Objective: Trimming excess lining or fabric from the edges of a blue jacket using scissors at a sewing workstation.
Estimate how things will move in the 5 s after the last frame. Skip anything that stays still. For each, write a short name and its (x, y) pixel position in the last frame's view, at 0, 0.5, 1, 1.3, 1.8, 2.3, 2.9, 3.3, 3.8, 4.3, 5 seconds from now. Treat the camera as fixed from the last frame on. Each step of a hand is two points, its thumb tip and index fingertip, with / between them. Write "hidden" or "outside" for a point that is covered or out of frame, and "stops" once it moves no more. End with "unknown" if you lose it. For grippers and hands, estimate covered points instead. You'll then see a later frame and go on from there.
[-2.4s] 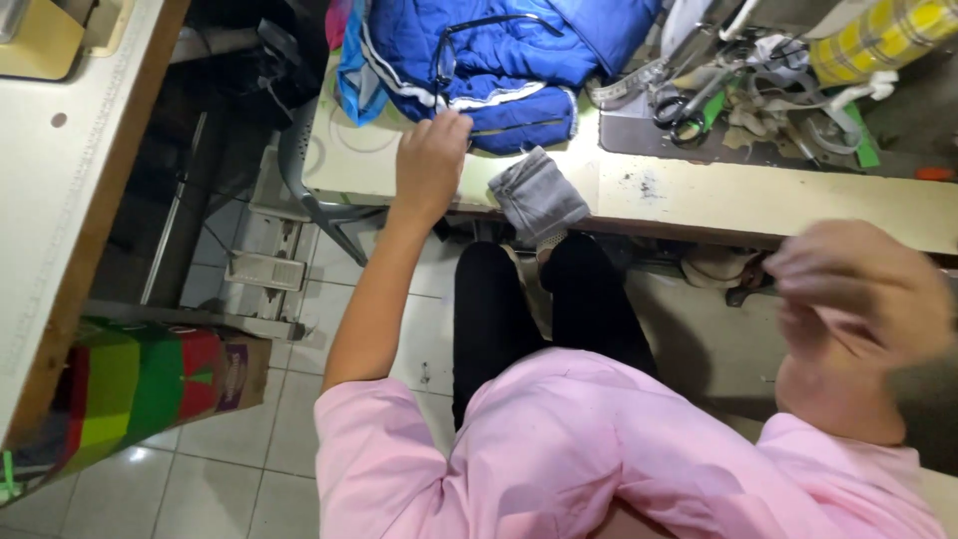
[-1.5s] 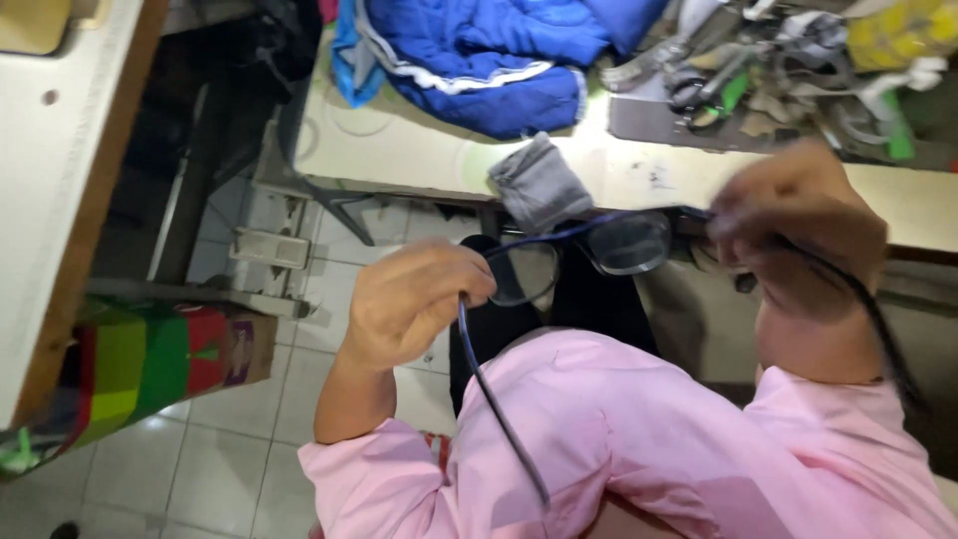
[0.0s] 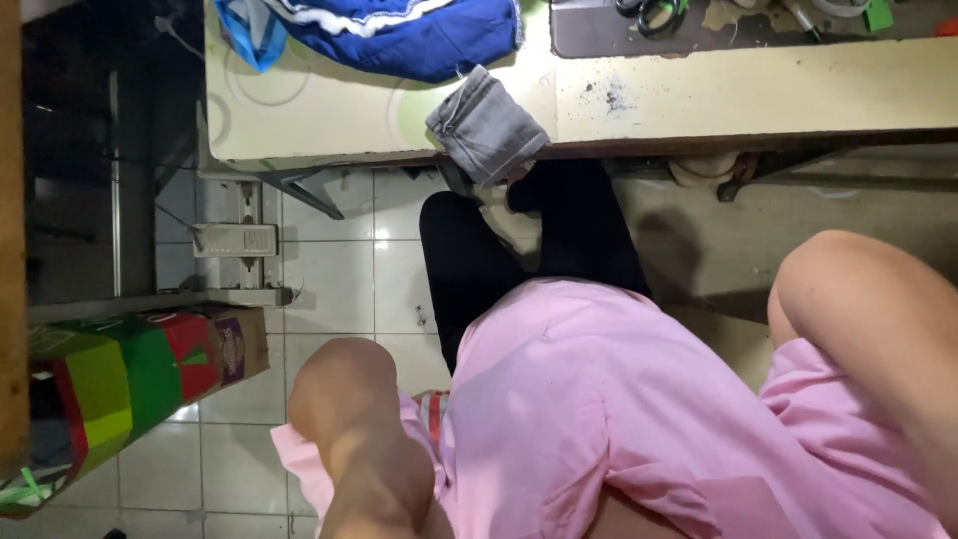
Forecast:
gray denim fabric pieces: (486, 127) (486, 127) (497, 131) (501, 132) (752, 70) (857, 34) stops
blue jacket with white lining: (404, 30) (404, 30) (404, 30) (404, 30) (404, 30) (404, 30) outside outside outside (361, 44) outside
black-handled scissors: (656, 12) (656, 12) outside outside outside stops
left hand: (468, 406)/(424, 431) (416, 304)/(393, 281) (477, 135)/(449, 88) (479, 133)/(473, 93) (711, 88)/(737, 26) outside outside outside outside outside (370, 28)/outside

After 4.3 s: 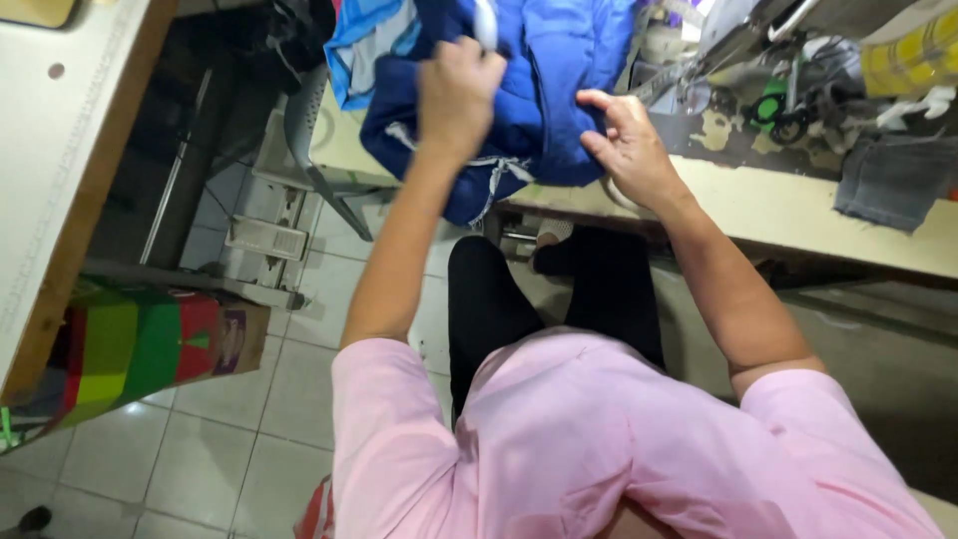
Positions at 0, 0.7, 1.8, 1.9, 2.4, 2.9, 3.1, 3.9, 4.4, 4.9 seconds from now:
blue jacket with white lining: (509, 105) (512, 76) (524, 95) (518, 99) (490, 148) (425, 277) (395, 256) (514, 163) (484, 115) (493, 116)
left hand: (476, 66)/(480, 65) (485, 91)/(498, 68) (503, 45)/(501, 46) (517, 99)/(517, 105) (461, 138)/(393, 55) (343, 242)/(306, 216) (262, 292)/(229, 286) (495, 148)/(445, 67) (367, 33)/outside outside
right hand: (594, 131)/(584, 95) (642, 65)/(630, 47) (610, 119)/(607, 83) (584, 105)/(608, 48) (584, 129)/(562, 89) (505, 345)/(448, 326) (499, 247)/(467, 199) (559, 116)/(548, 70) outside (572, 147)/(562, 118)

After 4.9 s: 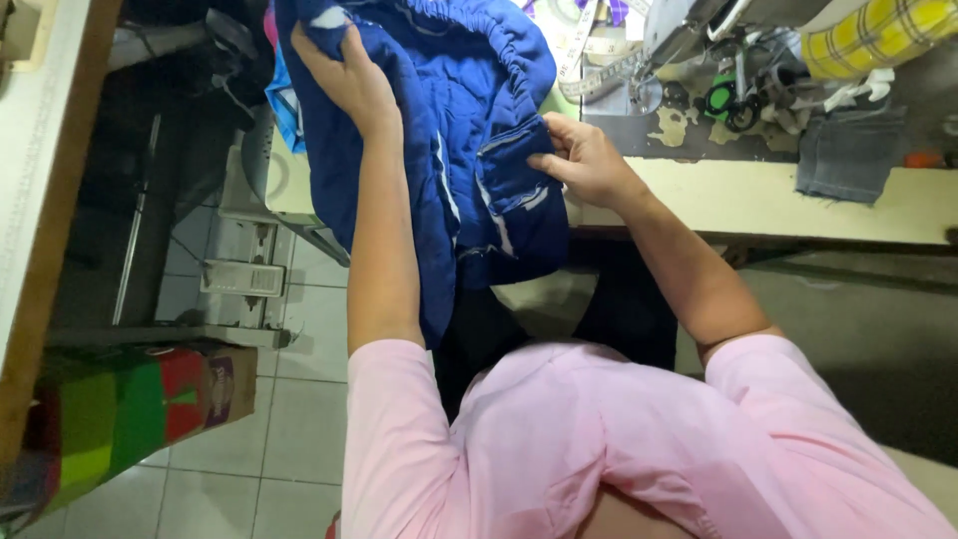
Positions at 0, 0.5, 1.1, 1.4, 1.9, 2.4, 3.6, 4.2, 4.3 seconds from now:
blue jacket with white lining: (442, 142) (479, 157) (450, 142) (460, 163) (458, 154) (462, 128) (445, 133) stops
left hand: (340, 27)/(312, 11) outside (536, 241)/(520, 155) (431, 150)/(449, 118) (447, 154)/(457, 153) outside (511, 119)/(486, 97) (540, 125)/(504, 112) (540, 125)/(506, 96)
right hand: (528, 161)/(513, 134) (558, 10)/outside (569, 123)/(582, 105) (574, 110)/(578, 96) (578, 91)/(584, 103) (574, 27)/(568, 18) (571, 48)/(570, 47) (568, 61)/(574, 48) (566, 63)/(575, 49)

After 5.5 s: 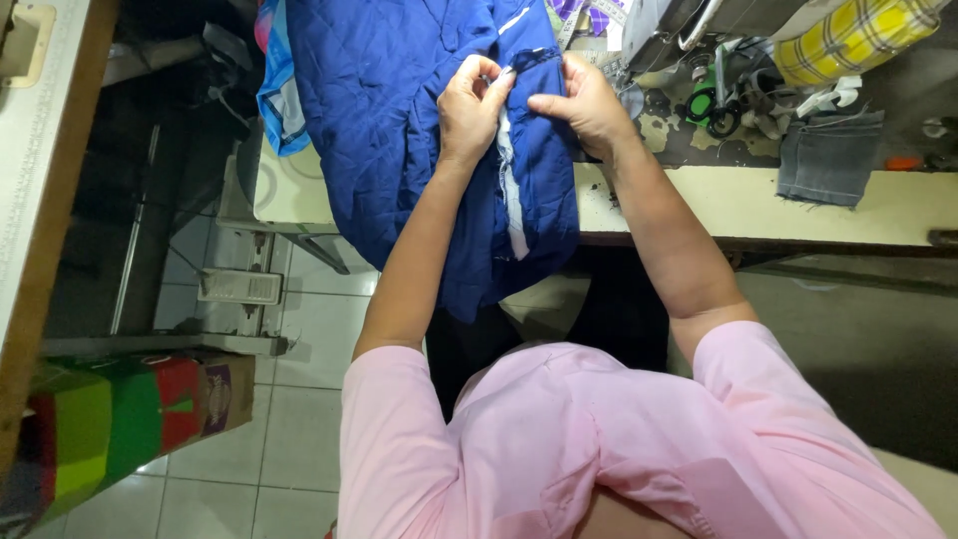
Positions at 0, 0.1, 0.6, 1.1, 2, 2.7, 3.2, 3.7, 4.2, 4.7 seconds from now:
left hand: (511, 73)/(498, 86) (508, 72)/(497, 83) (518, 75)/(505, 76) (504, 67)/(501, 82) (512, 48)/(500, 62) (512, 47)/(504, 70) (509, 50)/(502, 71) (508, 53)/(507, 68) (506, 57)/(506, 70) (517, 89)/(510, 91)
right hand: (528, 96)/(530, 73) (531, 103)/(525, 80) (539, 75)/(531, 52) (555, 73)/(556, 62) (542, 66)/(568, 23) (526, 82)/(544, 49) (542, 60)/(560, 23) (526, 74)/(559, 41) (535, 87)/(546, 78) (507, 100)/(533, 94)

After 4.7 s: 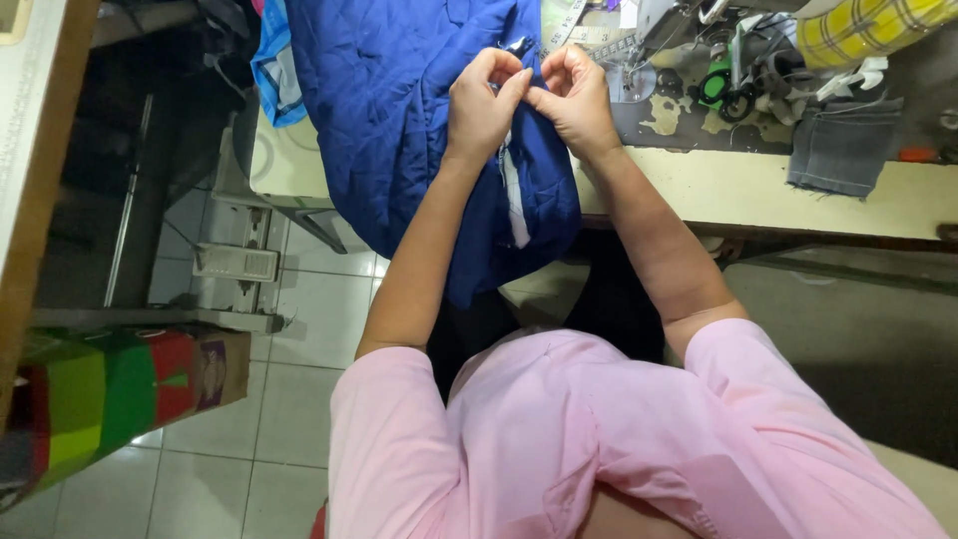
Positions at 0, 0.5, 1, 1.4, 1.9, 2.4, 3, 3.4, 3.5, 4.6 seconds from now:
blue jacket with white lining: (427, 138) (430, 134) (431, 132) (432, 134) (446, 134) (435, 98) (412, 131) (400, 129) (402, 130) (402, 121)
left hand: (527, 72)/(519, 74) (531, 80)/(531, 80) (528, 76)/(526, 83) (490, 89)/(473, 69) (352, 125)/(351, 106) unknown
right hand: (516, 83)/(544, 77) (529, 96)/(546, 86) (540, 71)/(544, 77) (549, 71)/(556, 75) (567, 76)/(567, 80) (555, 87)/(560, 90) (519, 91)/(532, 96) (528, 93)/(534, 99) (530, 97)/(536, 101) (527, 102)/(533, 103)

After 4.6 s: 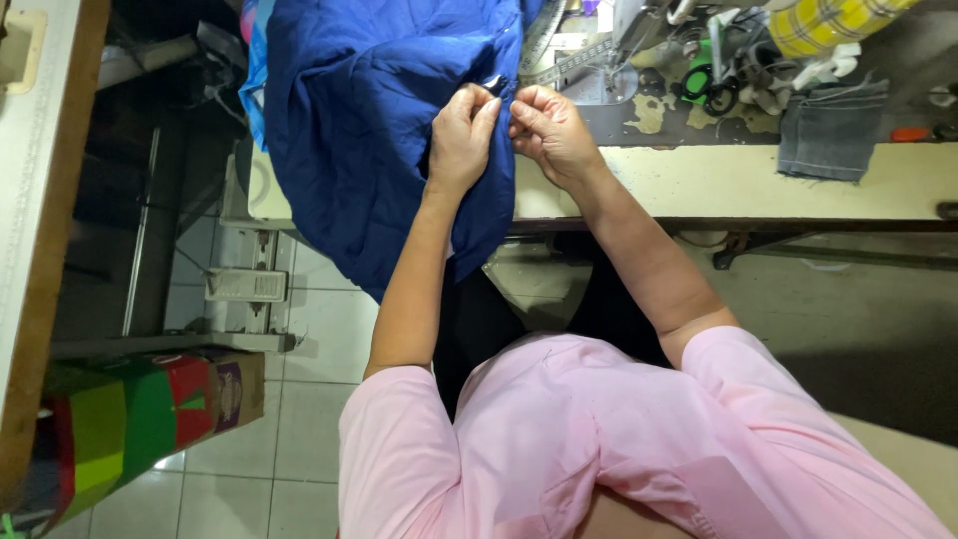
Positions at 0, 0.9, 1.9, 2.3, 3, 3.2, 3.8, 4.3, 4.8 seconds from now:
blue jacket with white lining: (389, 132) (410, 100) (404, 126) (398, 146) (398, 124) (400, 123) (383, 119) (390, 135) (384, 136)
black-handled scissors: (714, 72) (744, 49) (714, 55) (708, 80) (454, 30) outside (461, 68) stops
left hand: (493, 101)/(490, 111) (740, 103)/(732, 113) (703, 116)/(707, 88) (669, 148)/(671, 146) (444, 75)/(436, 30) (418, 18)/outside (505, 98)/(475, 75) (511, 85)/(478, 70) (504, 95)/(476, 73)
right hand: (511, 104)/(517, 105) (519, 110)/(522, 109) (522, 110)/(531, 107) (519, 109)/(525, 97) (550, 66)/(551, 67) (535, 29)/(544, 29) (512, 80)/(524, 80) (514, 81)/(521, 82) (505, 91)/(514, 93)

